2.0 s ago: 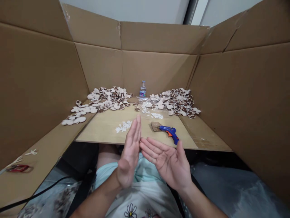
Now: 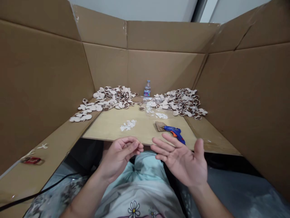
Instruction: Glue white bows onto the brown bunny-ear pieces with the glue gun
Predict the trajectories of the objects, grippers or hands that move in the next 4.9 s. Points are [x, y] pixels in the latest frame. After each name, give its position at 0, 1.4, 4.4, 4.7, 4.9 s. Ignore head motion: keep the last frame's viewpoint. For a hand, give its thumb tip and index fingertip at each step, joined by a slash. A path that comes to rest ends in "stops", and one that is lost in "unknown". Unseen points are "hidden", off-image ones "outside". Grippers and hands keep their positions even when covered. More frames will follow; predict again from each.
pile of brown and white bunny pieces: [116, 97] [116, 97] [115, 103] stops
left hand: [140, 142]/[140, 146] [150, 157]/[154, 152] [107, 90]/[104, 91] [112, 92]/[111, 93] [114, 94]/[115, 95]
right hand: [198, 136]/[164, 136] [150, 151]/[147, 153] [119, 91]/[119, 92] [118, 96]/[116, 95] [121, 98]/[117, 97]

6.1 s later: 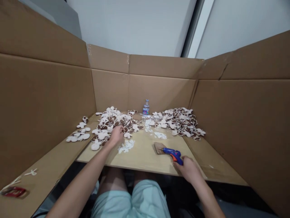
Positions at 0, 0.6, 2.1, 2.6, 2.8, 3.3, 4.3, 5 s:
blue glue gun: [174, 154] [178, 147] [173, 168] [176, 154] [173, 156] [172, 162] stops
brown bunny piece with white bow: hidden [131, 150] [138, 158] [136, 158] [135, 160] [119, 152] [119, 150] [127, 159]
left hand: [127, 129]/[126, 127] [130, 153]/[131, 153] [138, 165]/[138, 159] [136, 162]/[136, 158] [135, 164]/[135, 160] [116, 154]/[117, 147] [117, 153]/[118, 146] [131, 171]/[131, 164]
right hand: [176, 160]/[179, 163] [178, 153]/[178, 149] [172, 170]/[173, 160] [174, 156]/[177, 156] [172, 157]/[176, 157] [143, 158]/[142, 154] [131, 150]/[133, 147] [140, 171]/[142, 168]

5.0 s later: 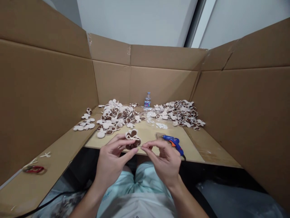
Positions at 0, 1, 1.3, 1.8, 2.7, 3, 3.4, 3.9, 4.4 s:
blue glue gun: [174, 142] [174, 142] [174, 142] [174, 142] [177, 136] [180, 136] [174, 135] [168, 140] [170, 140]
brown bunny piece with white bow: [133, 139] [138, 147] [147, 157] [166, 131] hidden hidden hidden hidden hidden
brown bunny piece with white bow: hidden hidden hidden hidden [106, 134] [107, 134] [132, 134] [139, 138] [139, 138]
left hand: [136, 149]/[137, 143] [146, 158]/[137, 152] [155, 170]/[147, 161] [137, 151]/[137, 148] [111, 137]/[106, 135] [112, 136]/[109, 137] [135, 137]/[133, 135] [141, 143]/[141, 139] [141, 144]/[142, 140]
right hand: [145, 149]/[147, 145] [153, 147]/[149, 138] [153, 159]/[149, 155] [170, 147]/[171, 139] [179, 145]/[177, 144] [180, 144]/[178, 142] [171, 144]/[173, 140] [166, 152]/[169, 142] [169, 151]/[171, 143]

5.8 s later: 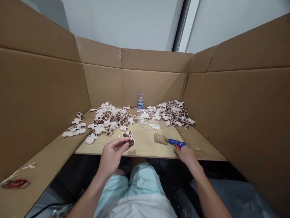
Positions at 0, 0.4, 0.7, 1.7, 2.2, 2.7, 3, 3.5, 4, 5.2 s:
brown bunny piece with white bow: [129, 139] [128, 139] [119, 136] [118, 136] [119, 137] [132, 148] [135, 150] [142, 152] [144, 154] [146, 161]
left hand: [130, 143]/[130, 139] [129, 142]/[129, 138] [119, 137]/[119, 133] [117, 138]/[119, 134] [119, 139]/[120, 135] [131, 152]/[130, 149] [133, 157]/[135, 154] [144, 169]/[144, 156] [145, 169]/[147, 162] [148, 174]/[148, 173]
right hand: [176, 147]/[178, 150] [171, 144]/[177, 147] [156, 146]/[157, 144] [125, 140]/[126, 136] [130, 138]/[129, 138] [145, 146]/[146, 146] [153, 153]/[153, 153] [157, 169]/[152, 164] [154, 169]/[154, 163] [154, 171]/[158, 172]

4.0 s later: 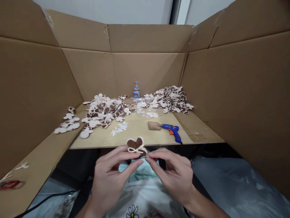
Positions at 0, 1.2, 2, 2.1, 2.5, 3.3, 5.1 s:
brown bunny piece with white bow: [137, 148] [139, 155] [143, 165] [144, 168] [149, 175] [143, 163] hidden
left hand: [139, 163]/[140, 156] [142, 168]/[141, 169] [140, 175]/[140, 162] [140, 177]/[140, 166] [143, 182]/[140, 173] [148, 181]/[138, 164] [110, 130]/[112, 129]
right hand: [149, 161]/[148, 157] [148, 166]/[152, 166] [148, 182]/[146, 161] [150, 186]/[147, 169] [150, 194]/[154, 182] [153, 186]/[148, 171] unknown

